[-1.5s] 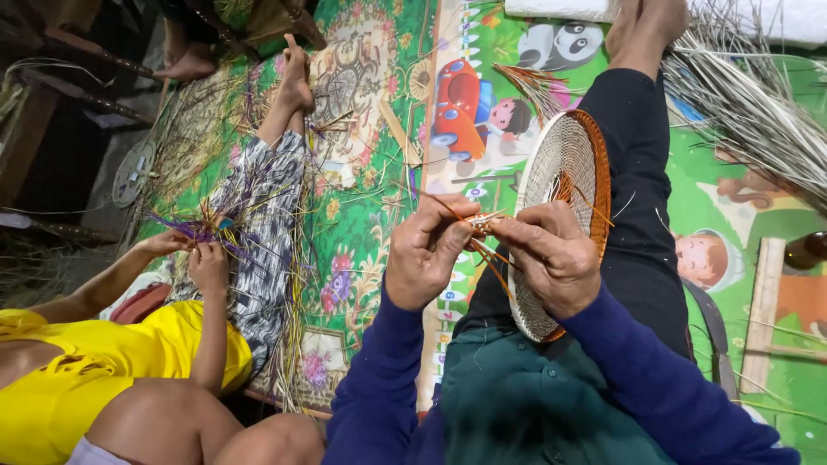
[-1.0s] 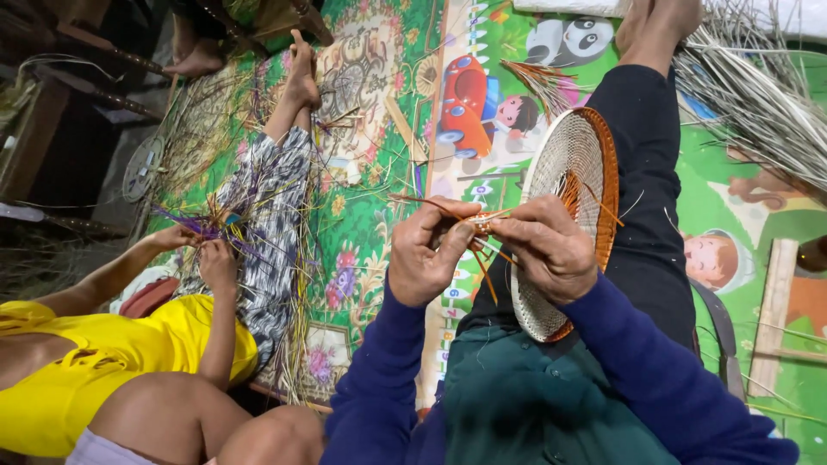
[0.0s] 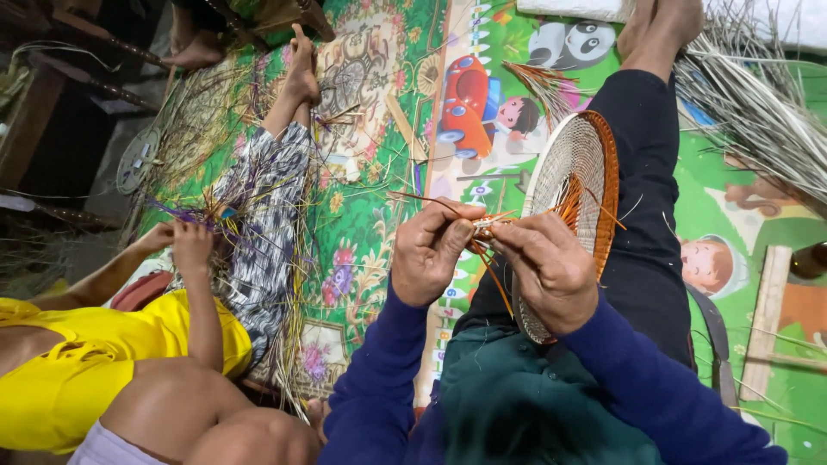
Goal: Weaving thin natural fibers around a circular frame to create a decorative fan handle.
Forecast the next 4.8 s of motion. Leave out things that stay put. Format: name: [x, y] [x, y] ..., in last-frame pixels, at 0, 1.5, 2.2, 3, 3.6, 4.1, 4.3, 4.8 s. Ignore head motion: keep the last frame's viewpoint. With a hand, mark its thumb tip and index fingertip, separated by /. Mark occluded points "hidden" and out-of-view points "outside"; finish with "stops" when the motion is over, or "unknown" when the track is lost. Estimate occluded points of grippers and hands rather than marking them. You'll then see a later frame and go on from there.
left hand: [468, 220]/[480, 211] [470, 230]/[478, 212] [474, 236]/[482, 219] [478, 241]/[489, 217] [478, 239]/[488, 221] stops
right hand: [495, 239]/[491, 227] [493, 240]/[496, 237] [504, 246]/[501, 242] [507, 245]/[506, 241] stops

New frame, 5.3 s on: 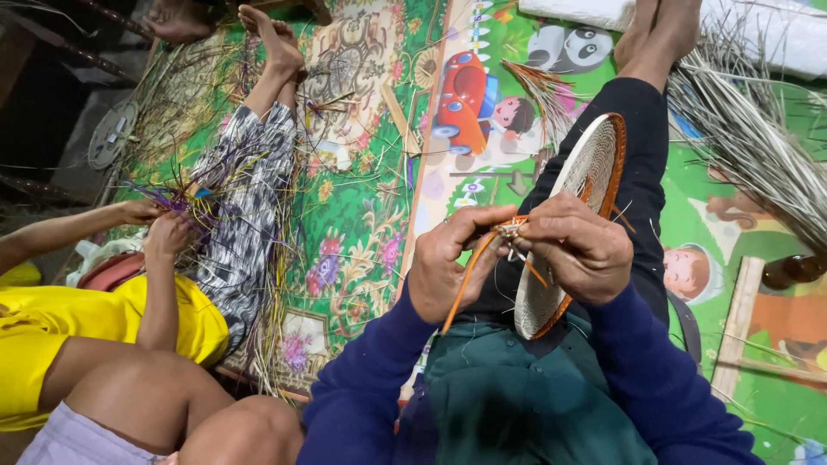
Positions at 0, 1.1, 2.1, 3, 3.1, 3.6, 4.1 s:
left hand: [497, 235]/[509, 208] [491, 259]/[486, 264] [478, 241]/[466, 249] [473, 247]/[457, 257] [473, 245]/[456, 257] [472, 240]/[457, 244] [484, 235]/[475, 237]

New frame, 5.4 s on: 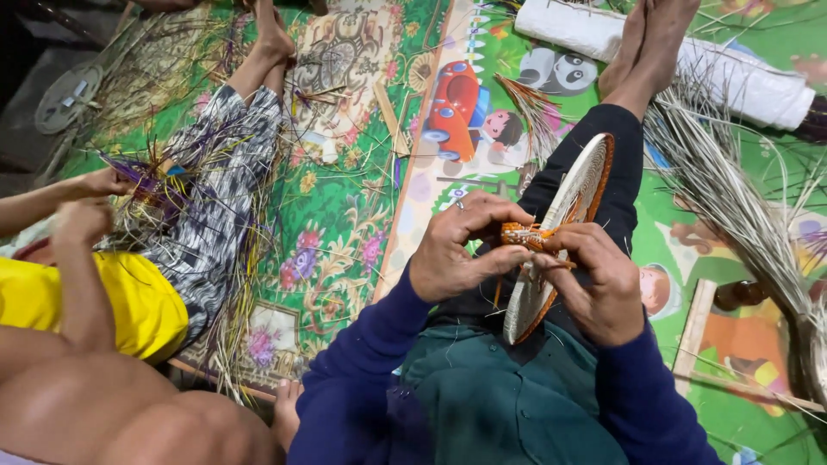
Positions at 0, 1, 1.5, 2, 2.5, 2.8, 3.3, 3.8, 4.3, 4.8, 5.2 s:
round woven fan with orange rim and handle: [558, 234] [564, 244] [582, 248] [598, 250] [615, 248] [618, 246] [596, 242] [609, 348] [580, 347] stops
left hand: [526, 254]/[525, 214] [551, 244]/[564, 227] [560, 238]/[589, 227] [576, 255]/[599, 235] [579, 252]/[585, 243] [576, 252]/[586, 244] [551, 217]/[565, 208] [501, 254]/[519, 238] [470, 278]/[489, 265] [466, 286]/[485, 270] [469, 291]/[484, 269]
right hand: [539, 258]/[547, 244] [623, 267]/[635, 251] [569, 268]/[562, 266] [578, 264]/[580, 269] [595, 267]/[591, 275] [585, 299]/[579, 292] [628, 255]/[605, 238] [598, 286]/[582, 270] [529, 309]/[514, 287] [524, 315]/[510, 291] [521, 317]/[508, 290]

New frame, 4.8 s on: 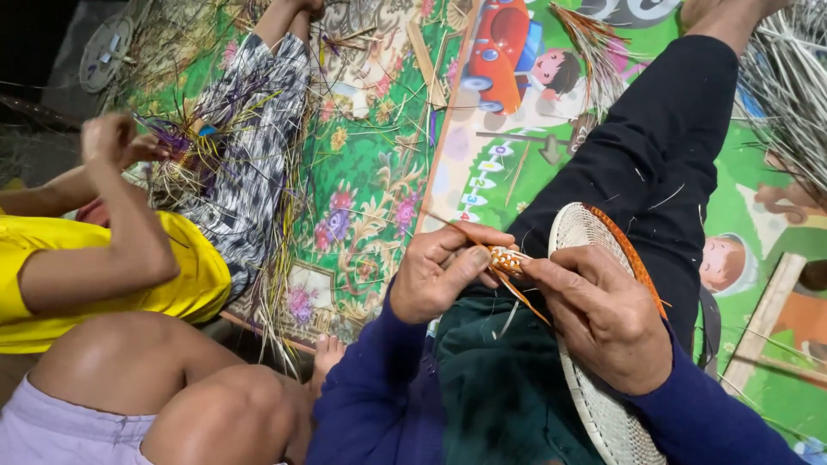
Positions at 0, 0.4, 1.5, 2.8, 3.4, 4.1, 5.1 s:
round woven fan with orange rim and handle: [600, 325] [601, 327] [594, 327] [596, 328] [597, 327] [595, 324] [581, 325]
left hand: [482, 257]/[504, 240] [486, 263]/[503, 239] [491, 262]/[508, 240] [496, 257]/[511, 235] [498, 253]/[515, 235] [505, 262]/[517, 229] [507, 266]/[512, 233]
right hand: [544, 289]/[529, 264] [540, 291]/[526, 263] [545, 294]/[522, 263] [537, 266]/[526, 260] [538, 269]/[532, 267] [542, 278]/[534, 253] [536, 275]/[534, 259]

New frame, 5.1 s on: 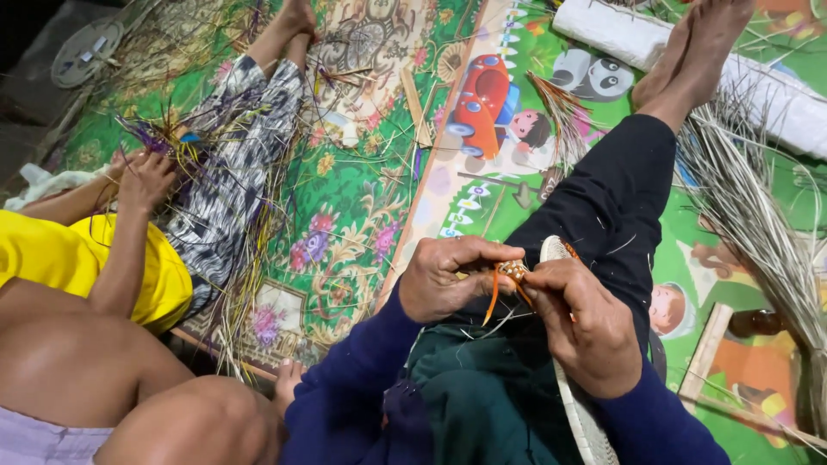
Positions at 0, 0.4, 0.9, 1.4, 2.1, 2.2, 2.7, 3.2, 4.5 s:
left hand: [507, 285]/[514, 255] [486, 280]/[493, 266] [484, 276]/[475, 267] [466, 269]/[462, 266] [462, 257]/[456, 255] [462, 258]/[455, 257] [472, 248]/[466, 255] [497, 261]/[495, 259] [480, 254]/[481, 255]
right hand: [533, 296]/[533, 280] [528, 296]/[520, 287] [512, 299]/[513, 287] [513, 295]/[517, 281] [511, 291]/[522, 285] [511, 291]/[522, 285] [508, 284]/[513, 277] [515, 287]/[515, 275] [518, 283]/[516, 280]

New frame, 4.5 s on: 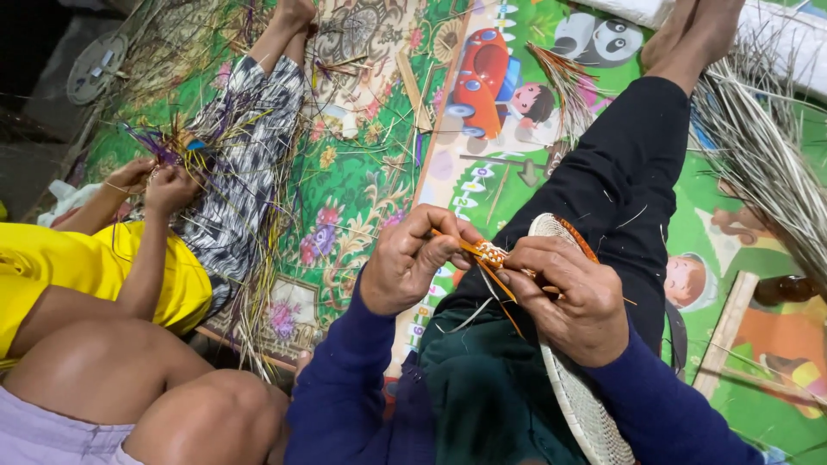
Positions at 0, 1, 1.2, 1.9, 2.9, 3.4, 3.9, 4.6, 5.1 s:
round woven fan with orange rim and handle: [572, 329] [578, 327] [580, 327] [583, 326] [586, 328] [588, 327] [590, 327] [589, 327] [583, 329]
left hand: [468, 241]/[471, 241] [485, 255]/[480, 254] [483, 251]/[478, 251] [488, 250]/[480, 249] [489, 245]/[483, 238] [481, 247]/[478, 242] [483, 248]/[478, 249] [491, 252]/[480, 243] [487, 244]/[475, 240]

